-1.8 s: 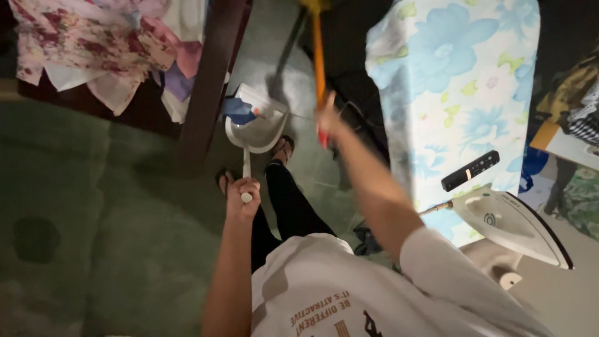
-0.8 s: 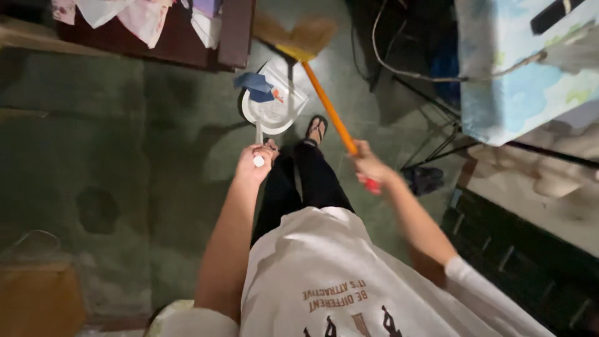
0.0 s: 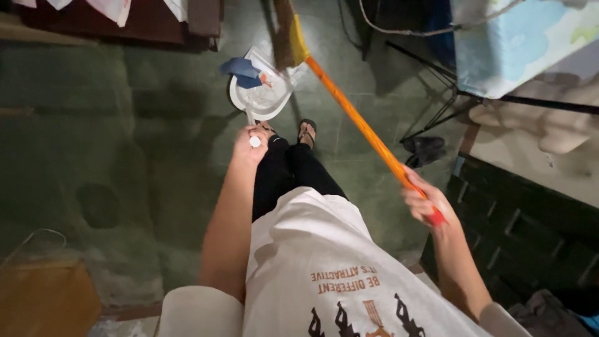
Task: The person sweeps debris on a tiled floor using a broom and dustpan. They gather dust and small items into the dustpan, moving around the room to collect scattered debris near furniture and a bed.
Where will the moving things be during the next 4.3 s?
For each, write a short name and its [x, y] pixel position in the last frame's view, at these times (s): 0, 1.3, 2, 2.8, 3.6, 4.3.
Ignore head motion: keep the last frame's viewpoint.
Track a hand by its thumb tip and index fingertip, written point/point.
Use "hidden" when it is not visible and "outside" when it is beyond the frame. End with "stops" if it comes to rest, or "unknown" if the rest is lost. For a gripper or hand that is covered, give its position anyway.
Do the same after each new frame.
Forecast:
orange-handled straw broom: [332, 89] [294, 96] [371, 113] [291, 123] [273, 171] [232, 186]
white long-handled dustpan: [260, 92] [271, 108] [286, 136] [234, 164] [226, 173] [217, 195]
left hand: [255, 124]/[257, 124] [262, 126]/[258, 130] [267, 167]/[266, 172] [213, 183]/[214, 184] [221, 193]/[219, 195] [220, 241]/[220, 245]
right hand: [414, 177]/[406, 166] [362, 161]/[353, 137] [428, 182]/[426, 160] [332, 171]/[328, 156] [341, 222]/[333, 200] [326, 236]/[319, 217]

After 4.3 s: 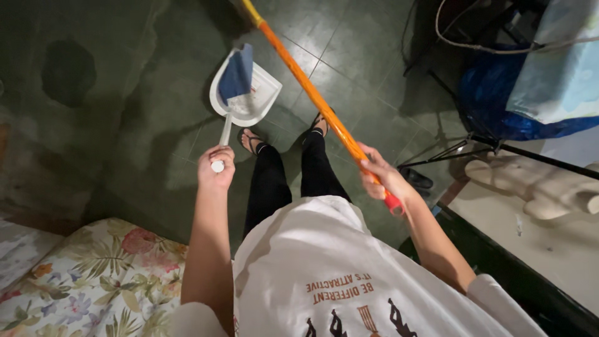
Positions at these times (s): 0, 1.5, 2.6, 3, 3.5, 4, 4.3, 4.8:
orange-handled straw broom: [292, 66] [380, 95] [345, 143] [358, 132] [258, 67] outside outside outside
white long-handled dustpan: [243, 94] [213, 85] [238, 110] [226, 101] [152, 68] [116, 27] [106, 23] [99, 32]
left hand: [219, 144]/[217, 149] [182, 139]/[181, 143] [200, 148]/[212, 146] [191, 154]/[197, 154] [143, 137]/[143, 139] [105, 112]/[105, 117] [88, 124]/[89, 129] [83, 116]/[83, 119]
right hand: [363, 161]/[357, 146] [390, 161]/[394, 144] [387, 245]/[391, 220] [395, 233]/[399, 208] [290, 172]/[296, 152] [219, 48]/[232, 41] [230, 40]/[245, 29] [247, 76]/[257, 63]

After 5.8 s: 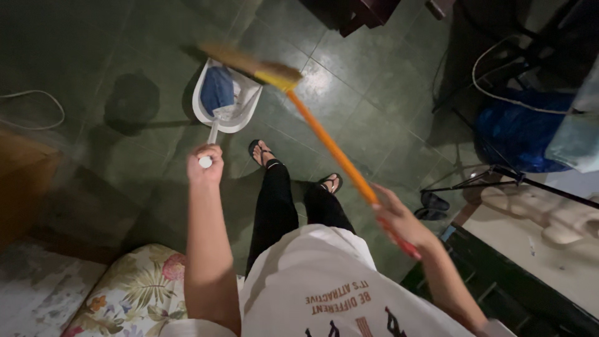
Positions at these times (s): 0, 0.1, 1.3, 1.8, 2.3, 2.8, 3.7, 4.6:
orange-handled straw broom: [314, 124] [325, 114] [327, 133] [246, 96] [155, 181] [116, 72] [115, 154] [149, 179]
white long-handled dustpan: [226, 100] [226, 100] [214, 133] [140, 172] [116, 184] [108, 213] [127, 223] [139, 224]
left hand: [204, 145]/[203, 149] [203, 147]/[201, 152] [192, 183]/[192, 186] [139, 225]/[139, 229] [115, 219]/[115, 220] [126, 265]/[128, 264] [147, 247]/[149, 252] [142, 243]/[143, 243]
right hand: [375, 208]/[374, 187] [386, 204]/[386, 183] [393, 214]/[389, 191] [265, 135]/[262, 142] [224, 228]/[223, 205] [145, 93]/[148, 84] [192, 177]/[190, 155] [232, 194]/[228, 171]

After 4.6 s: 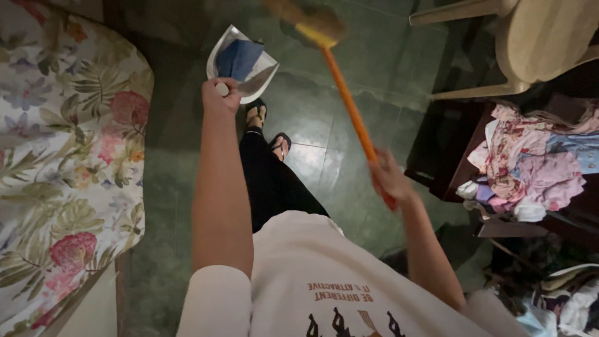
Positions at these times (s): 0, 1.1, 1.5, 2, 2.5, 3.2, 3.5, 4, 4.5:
orange-handled straw broom: [342, 84] [245, 55] [213, 168] [209, 77] [205, 145] [322, 208] [341, 209] [218, 264] [264, 281]
white long-handled dustpan: [241, 68] [178, 135] [167, 144] [158, 154] [163, 168] [182, 208] [180, 235] [173, 248] [166, 261]
left hand: [217, 76]/[216, 76] [161, 186]/[163, 189] [161, 180]/[160, 185] [145, 212]/[147, 213] [148, 210]/[149, 209] [148, 249]/[152, 247] [147, 276]/[146, 278] [148, 268]/[145, 272] [138, 291]/[136, 293]
right hand: [370, 164]/[375, 150] [267, 103]/[271, 100] [263, 237]/[266, 218] [222, 99]/[225, 105] [246, 211]/[251, 202] [341, 266]/[346, 250] [340, 233]/[341, 236] [239, 322]/[245, 305] outside/[283, 328]

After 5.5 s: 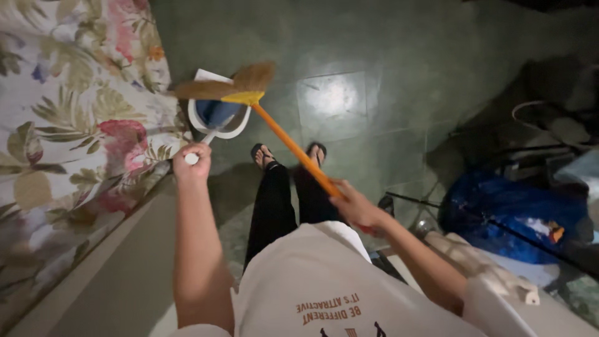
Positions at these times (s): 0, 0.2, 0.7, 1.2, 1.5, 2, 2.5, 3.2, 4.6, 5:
orange-handled straw broom: [277, 129] [327, 100] outside [357, 69] [425, 46] [387, 59] [299, 165] [340, 156] [324, 136] [260, 193]
white long-handled dustpan: [219, 109] [224, 97] [268, 43] [282, 36] [288, 34] [253, 95] [242, 119] [229, 143] [217, 205] [213, 207]
left hand: [190, 143]/[194, 142] [201, 143]/[201, 146] [255, 79]/[252, 82] [254, 61]/[251, 65] [245, 82]/[246, 85] [218, 138]/[215, 142] [209, 133]/[202, 137] [191, 176]/[189, 179] [183, 259]/[189, 255] [182, 253]/[186, 250]
right hand: [334, 198]/[331, 180] [389, 190]/[385, 167] [391, 44]/[391, 49] [412, 152]/[409, 135] [465, 132]/[463, 116] [384, 104]/[382, 107] [329, 239]/[331, 219] [323, 195]/[332, 185] [319, 168]/[323, 160] [301, 260]/[303, 243]

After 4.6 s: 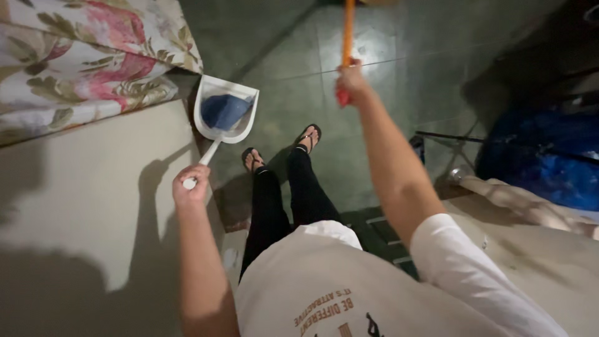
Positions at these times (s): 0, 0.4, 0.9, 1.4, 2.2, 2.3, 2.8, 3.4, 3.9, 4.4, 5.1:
orange-handled straw broom: [349, 26] [274, 102] [286, 121] [354, 124] [489, 37] [482, 0] outside outside outside outside outside
white long-handled dustpan: [226, 111] [222, 113] [223, 114] [237, 95] outside outside outside outside outside outside outside
left hand: [189, 167]/[196, 165] [188, 163]/[193, 160] [191, 159]/[196, 158] [210, 140]/[212, 142] outside outside outside outside outside outside outside
right hand: [342, 69]/[347, 62] [321, 181]/[322, 163] [321, 195]/[325, 178] [414, 216]/[410, 192] [488, 53]/[489, 55] [479, 8]/[479, 9] outside outside outside outside outside

